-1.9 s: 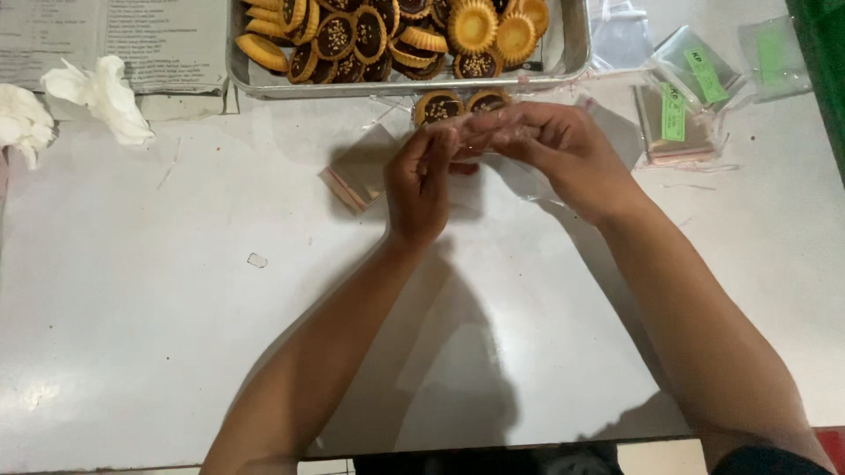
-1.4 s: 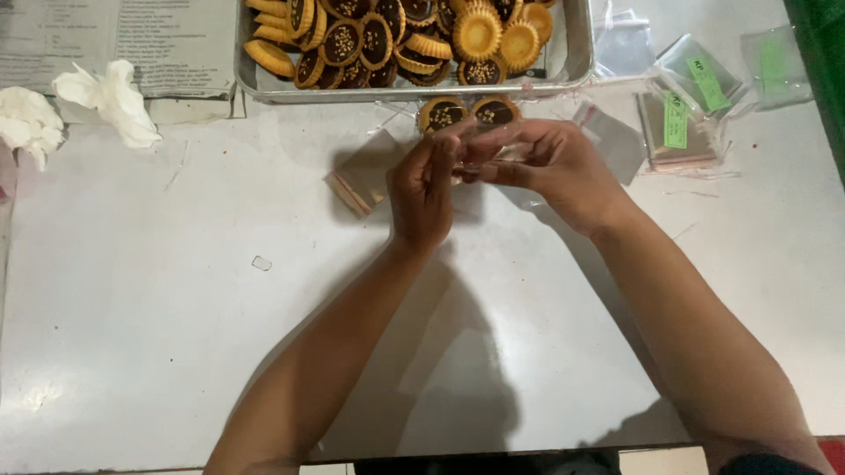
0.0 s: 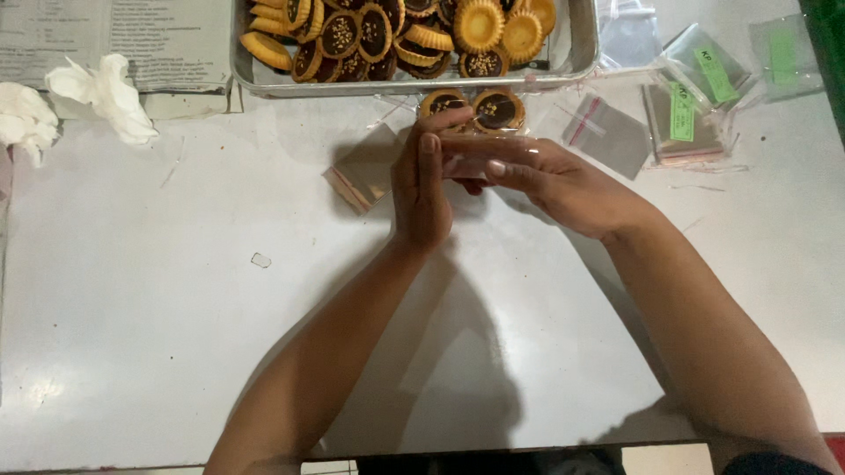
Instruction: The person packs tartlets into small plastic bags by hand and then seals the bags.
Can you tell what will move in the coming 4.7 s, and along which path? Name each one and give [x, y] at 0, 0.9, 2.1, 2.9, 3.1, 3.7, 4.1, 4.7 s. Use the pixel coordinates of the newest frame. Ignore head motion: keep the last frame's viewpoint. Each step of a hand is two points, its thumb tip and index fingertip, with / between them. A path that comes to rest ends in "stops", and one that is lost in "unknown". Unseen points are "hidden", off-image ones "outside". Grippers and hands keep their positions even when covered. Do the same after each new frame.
clear plastic bag: [486, 158] [479, 151] [501, 147] [492, 150] [491, 149] [506, 151] [513, 160] [496, 156]
chocolate tartlet with nut sprinkles: hidden hidden hidden hidden hidden [546, 138] [529, 162] [491, 169]
left hand: [415, 130]/[461, 110] [426, 141]/[450, 125] [479, 186]/[478, 129] [481, 190]/[479, 134] [481, 190]/[478, 133] [481, 191]/[479, 132] [485, 193]/[484, 130] [488, 207]/[525, 160]
right hand: [481, 163]/[434, 151] [509, 161]/[447, 131] [527, 125]/[524, 183] unknown

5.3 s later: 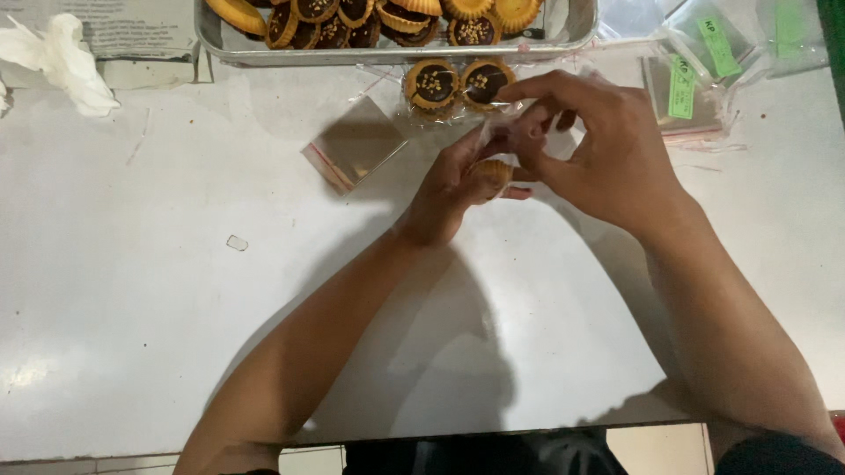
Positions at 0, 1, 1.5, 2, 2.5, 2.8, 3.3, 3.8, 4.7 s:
clear plastic bag: [494, 153] [514, 127] [492, 115] [480, 111] [483, 114] [479, 114] [484, 146] [487, 149] [488, 157]
chocolate tartlet with nut sprinkles: [491, 173] [512, 144] [494, 133] [480, 130] [482, 128] [479, 128] [485, 161] [487, 168] [487, 170]
left hand: [505, 166]/[526, 127] [506, 145]/[493, 123] [475, 122]/[469, 101] [450, 111]/[460, 103] [454, 114]/[466, 110] [441, 109]/[452, 109] [469, 133]/[472, 140] [484, 131]/[488, 127] [485, 133]/[489, 126]
right hand: [522, 132]/[502, 95] [540, 92]/[533, 87] [516, 134]/[517, 86] [506, 124]/[515, 113] [510, 113]/[513, 112] [511, 110]/[514, 119] [515, 113]/[521, 89] [509, 114]/[518, 104] [500, 117]/[508, 117]

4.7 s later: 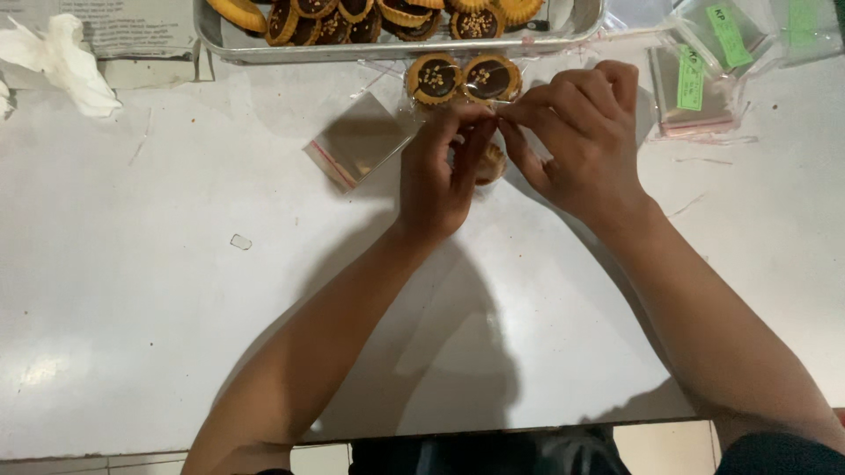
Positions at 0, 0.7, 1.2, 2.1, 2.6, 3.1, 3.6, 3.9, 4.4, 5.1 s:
clear plastic bag: [490, 150] [494, 153] [490, 156] [467, 126] [461, 124] [464, 126] [468, 123] [473, 124] [491, 112] [490, 111]
chocolate tartlet with nut sprinkles: [488, 164] [491, 168] [489, 168] [463, 136] [456, 135] [460, 136] [466, 135] [472, 136] [491, 128] [488, 126]
left hand: [487, 125]/[490, 119] [492, 129]/[495, 125] [490, 133]/[495, 123] [434, 105]/[439, 97] [431, 102]/[435, 97] [435, 101]/[439, 97] [435, 104]/[441, 97] [443, 104]/[443, 93] [467, 98]/[466, 88] [469, 101]/[460, 82]
right hand: [501, 109]/[510, 109] [521, 112]/[524, 117] [501, 114]/[507, 117] [587, 53]/[586, 72] [563, 78]/[573, 83] [546, 132]/[568, 66] [503, 117]/[522, 91] [508, 112]/[521, 92] [524, 98]/[537, 66] [520, 98]/[528, 70]

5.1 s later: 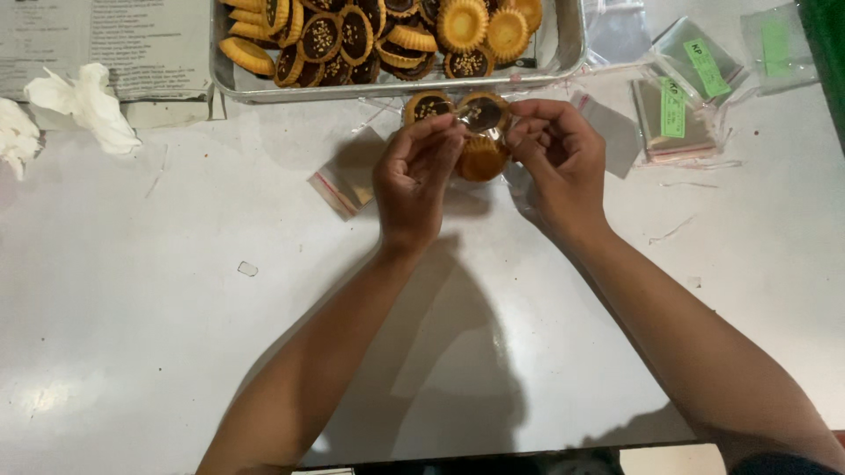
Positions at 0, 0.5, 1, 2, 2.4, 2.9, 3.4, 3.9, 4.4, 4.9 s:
clear plastic bag: [482, 145] [481, 147] [483, 151] [481, 166] [484, 161] [485, 149] [494, 120] [486, 117] stops
chocolate tartlet with nut sprinkles: [481, 158] [479, 161] [481, 163] [481, 174] [483, 169] [484, 155] [494, 115] [487, 113] stops
clear plastic bag: [609, 135] [609, 135] [609, 135] [609, 135] [609, 135] [609, 135] [609, 135] [609, 135] [589, 132] [577, 139]
left hand: [461, 137]/[453, 120] [454, 136]/[442, 120] [458, 136]/[452, 122] [451, 144]/[457, 145] [475, 148]/[463, 136] [462, 142]/[465, 134] [460, 146]/[475, 137] [461, 153]/[465, 110] [460, 159]/[458, 119] [463, 159]/[464, 128]
right hand: [510, 133]/[516, 106] [508, 134]/[511, 113] [508, 137]/[510, 118] [516, 149]/[517, 145] [502, 153]/[518, 141] [510, 146]/[523, 140] [522, 131]/[513, 133] [497, 144]/[495, 121] [593, 114]/[596, 108] [581, 152]/[586, 136]

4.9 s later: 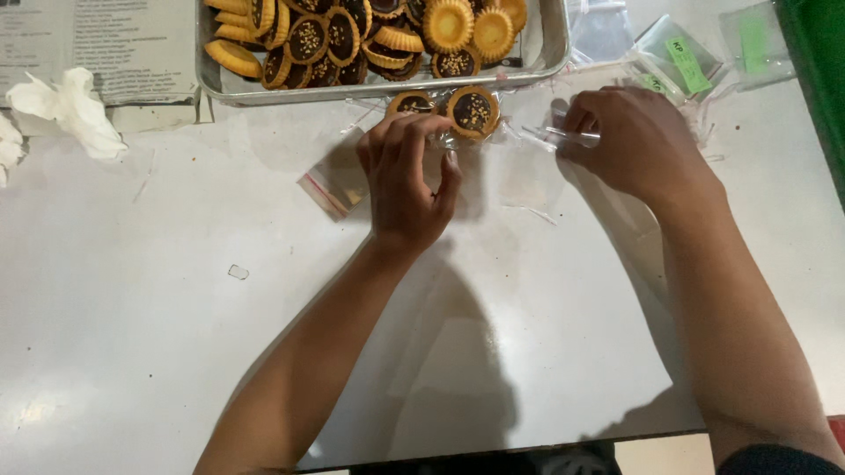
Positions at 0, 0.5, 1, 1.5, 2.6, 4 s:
clear plastic bag: [561, 136] [561, 129] [532, 146] [488, 159] [477, 154] [474, 144]
left hand: [449, 158]/[449, 127] [452, 158]/[454, 135] [497, 184]/[478, 130] [470, 166]/[471, 169] [470, 158]/[466, 150] [470, 151]/[471, 140]
right hand: [566, 150]/[570, 133] [540, 150]/[545, 125] [534, 176]/[524, 131] [496, 166]/[505, 147] [486, 158]/[496, 150] [485, 151]/[494, 130]

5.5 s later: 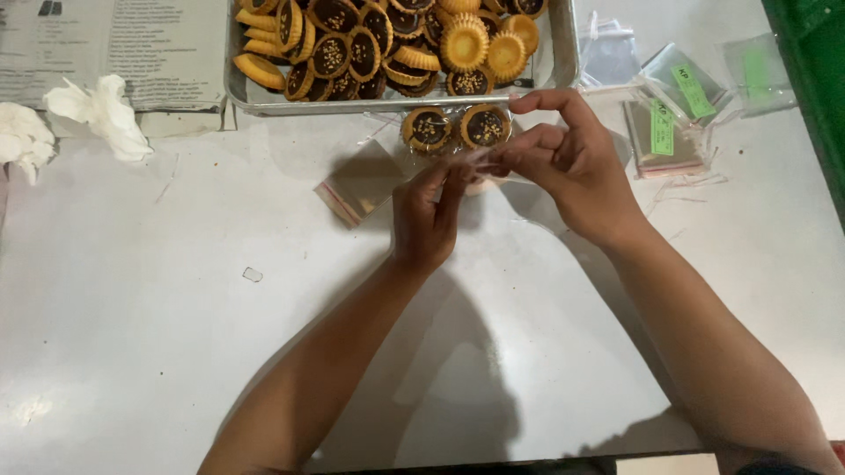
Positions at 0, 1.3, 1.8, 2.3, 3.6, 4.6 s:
clear plastic bag: [481, 162] [488, 162] [489, 169] [487, 171] [478, 179] [505, 187]
left hand: [466, 170]/[481, 156] [454, 164]/[477, 135] [445, 158]/[475, 136] [448, 161]/[479, 139] [431, 157]/[442, 148] [486, 203]/[493, 141]
right hand: [509, 152]/[516, 112] [491, 172]/[496, 95] [496, 175]/[493, 93] [505, 167]/[506, 81] [506, 186]/[496, 88] [531, 164]/[489, 99]

